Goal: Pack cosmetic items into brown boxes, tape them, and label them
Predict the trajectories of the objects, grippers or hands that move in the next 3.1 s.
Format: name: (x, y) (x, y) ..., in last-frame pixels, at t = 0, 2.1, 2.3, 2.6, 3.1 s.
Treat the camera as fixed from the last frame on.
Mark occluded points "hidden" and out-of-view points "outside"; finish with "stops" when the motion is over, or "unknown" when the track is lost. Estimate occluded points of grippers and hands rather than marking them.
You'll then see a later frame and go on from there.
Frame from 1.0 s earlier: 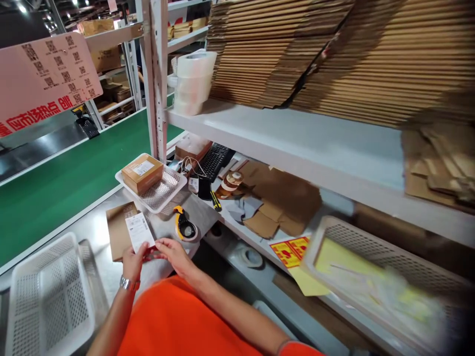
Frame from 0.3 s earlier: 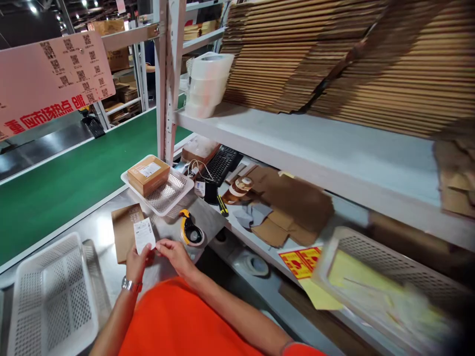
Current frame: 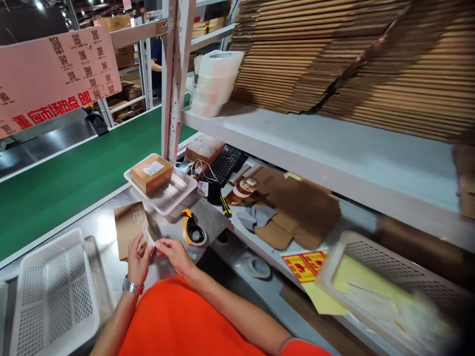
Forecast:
white shipping label: (145, 234) hidden hidden hidden (132, 224)
label backing paper: (151, 241) hidden (458, 319) hidden hidden

